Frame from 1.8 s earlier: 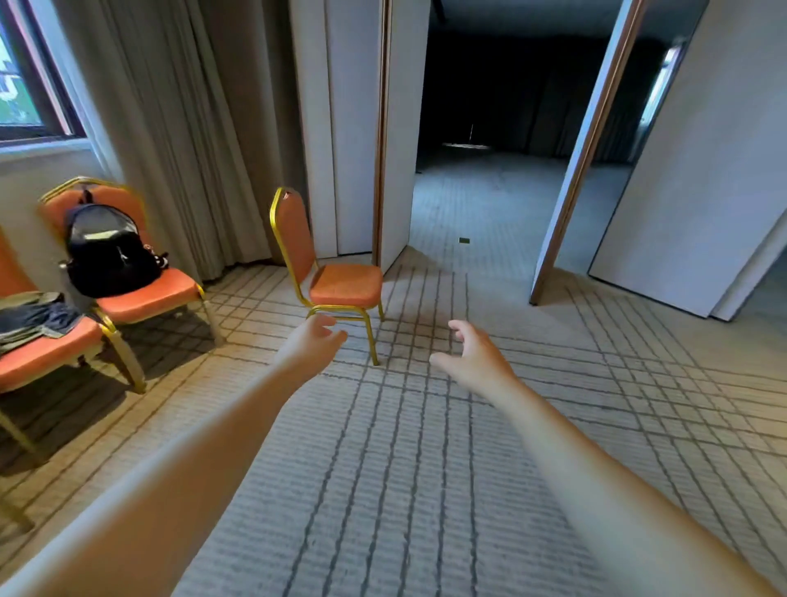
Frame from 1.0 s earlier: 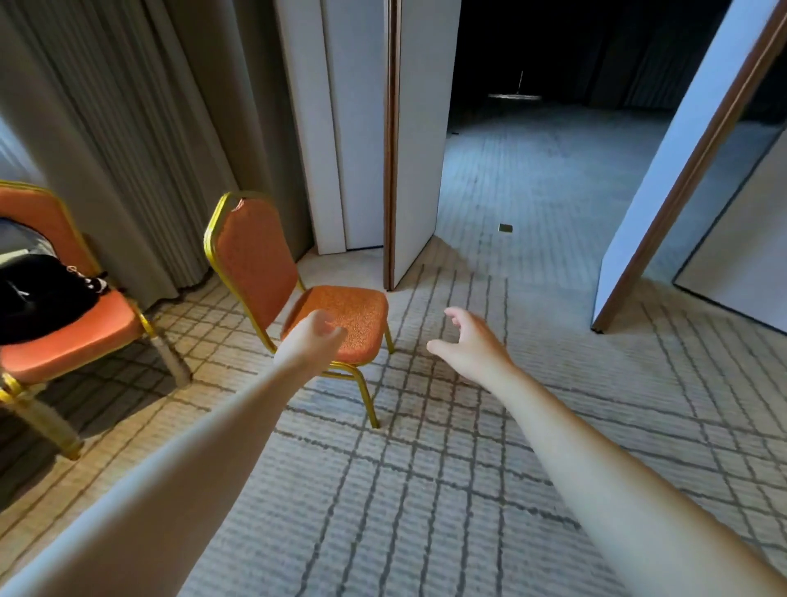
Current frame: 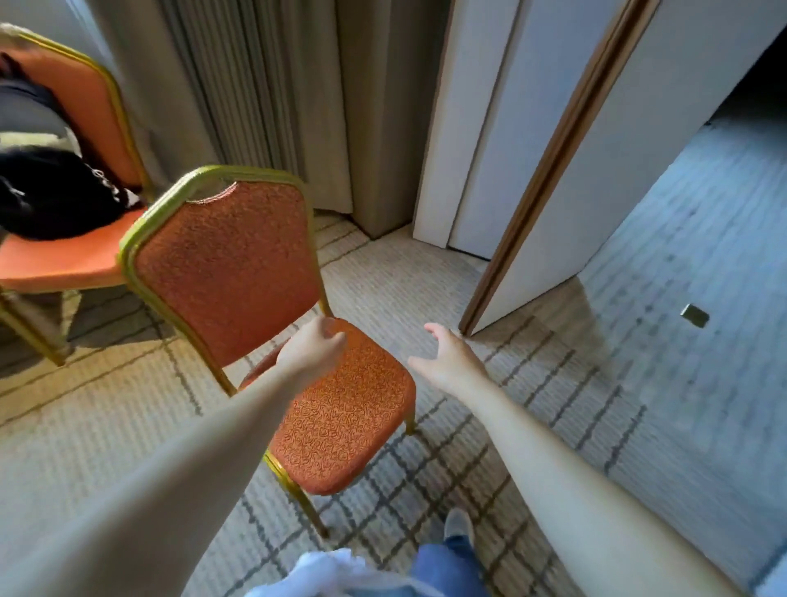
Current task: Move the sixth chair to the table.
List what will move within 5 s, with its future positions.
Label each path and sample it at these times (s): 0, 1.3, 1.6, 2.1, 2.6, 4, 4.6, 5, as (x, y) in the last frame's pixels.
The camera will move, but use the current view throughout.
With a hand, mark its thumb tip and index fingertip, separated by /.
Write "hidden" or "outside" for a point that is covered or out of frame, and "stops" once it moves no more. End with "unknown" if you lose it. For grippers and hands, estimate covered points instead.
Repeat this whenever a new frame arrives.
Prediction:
orange banquet chair with gold frame: (307, 382) (307, 382) (307, 382) (307, 382) (309, 377) (303, 375) (279, 310) (281, 283)
left hand: (341, 330)/(335, 318) (270, 342)/(259, 360) (309, 361)/(304, 379) (355, 398)/(357, 410) (365, 425)/(373, 437) (349, 444)/(367, 436) (321, 414)/(358, 420) (319, 385)/(362, 407)
right hand: (410, 356)/(426, 322) (289, 288)/(262, 284) (290, 297)/(273, 304) (294, 325)/(277, 332) (286, 359)/(265, 352) (276, 355)/(281, 351) (234, 280)/(245, 295) (231, 252)/(240, 267)

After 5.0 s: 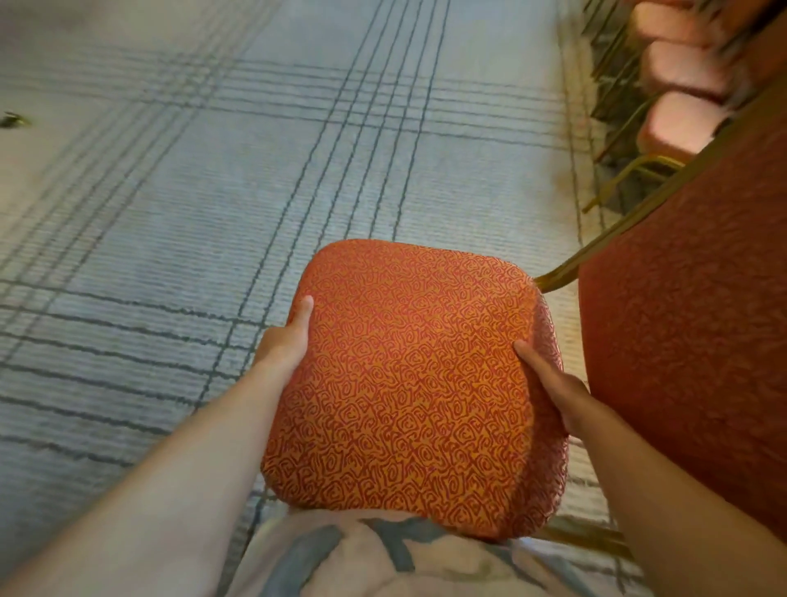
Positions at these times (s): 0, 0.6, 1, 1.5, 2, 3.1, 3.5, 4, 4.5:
orange banquet chair with gold frame: (461, 388) (445, 325) (406, 199) (425, 101) (446, 16) outside outside outside outside
left hand: (309, 297)/(291, 345) (323, 242)/(308, 287) (312, 122)/(300, 171) (351, 48)/(336, 99) outside/(358, 42) outside outside outside outside
right hand: (513, 345)/(516, 370) (501, 298)/(504, 330) (462, 189)/(467, 224) (475, 97)/(475, 133) (480, 19)/(481, 60) outside outside outside outside

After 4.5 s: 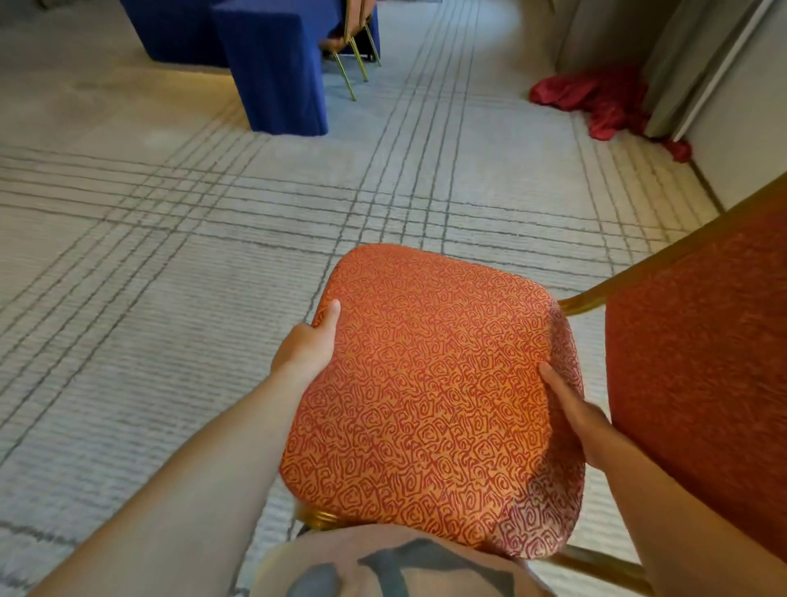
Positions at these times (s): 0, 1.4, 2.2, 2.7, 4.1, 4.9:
orange banquet chair with gold frame: (477, 396) (410, 97) (400, 35) (394, 14) (381, 53) (381, 69)
left hand: (337, 303)/(320, 347) (346, 48)/(336, 79) outside/(346, 20) outside/(347, 5) (348, 30)/(346, 43) (351, 49)/(346, 55)
right hand: (539, 366)/(533, 391) (428, 56)/(437, 93) (414, 2)/(422, 30) outside/(411, 12) (392, 39)/(394, 46) (390, 56)/(400, 63)

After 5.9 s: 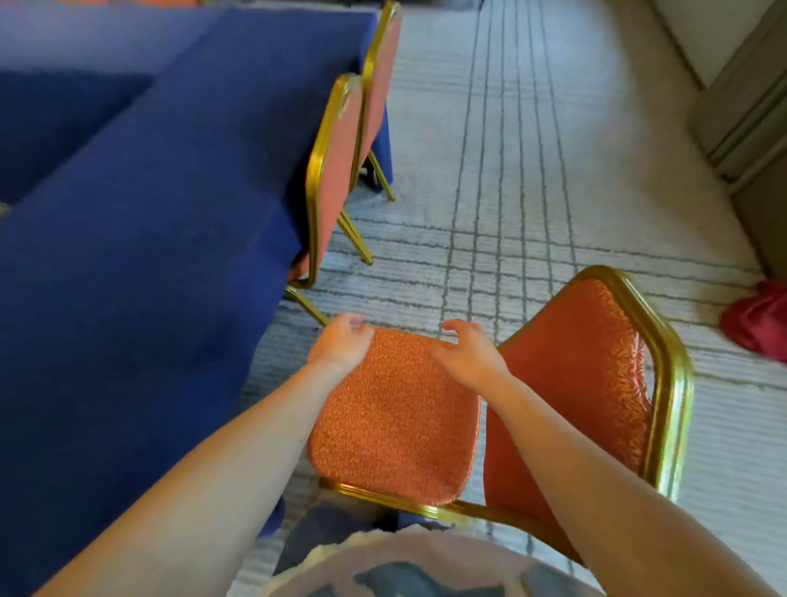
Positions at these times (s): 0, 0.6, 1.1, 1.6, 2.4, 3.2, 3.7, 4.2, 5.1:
orange banquet chair with gold frame: (437, 425) (437, 425) (437, 425) (437, 425) (437, 425) (440, 408) (437, 411) (431, 413) (332, 378)
left hand: (370, 324)/(364, 318) (391, 372)/(374, 352) (452, 433)/(423, 406) (539, 356)/(510, 355) (476, 367)/(456, 375) (491, 457)/(507, 469) (511, 468)/(512, 509) (504, 470)/(522, 515) (331, 408)/(345, 453)
right hand: (430, 347)/(442, 323) (488, 400)/(497, 344) (564, 427)/(559, 351) (626, 329)/(599, 271) (537, 310)/(509, 285) (516, 336)/(498, 325) (515, 341)/(520, 333) (508, 341)/(524, 341) (370, 300)/(392, 305)

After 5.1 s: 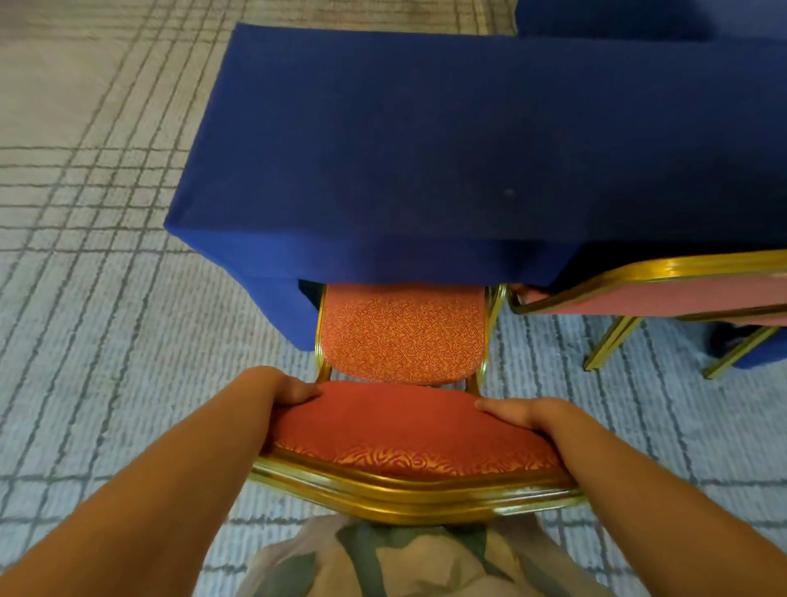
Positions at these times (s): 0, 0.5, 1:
orange banquet chair with gold frame: (403, 367) (406, 331) (405, 328)
left hand: (323, 388)/(288, 413) (339, 290)/(307, 305) (352, 275)/(322, 282)
right hand: (473, 399)/(481, 428) (471, 304)/(479, 333) (465, 285)/(483, 295)

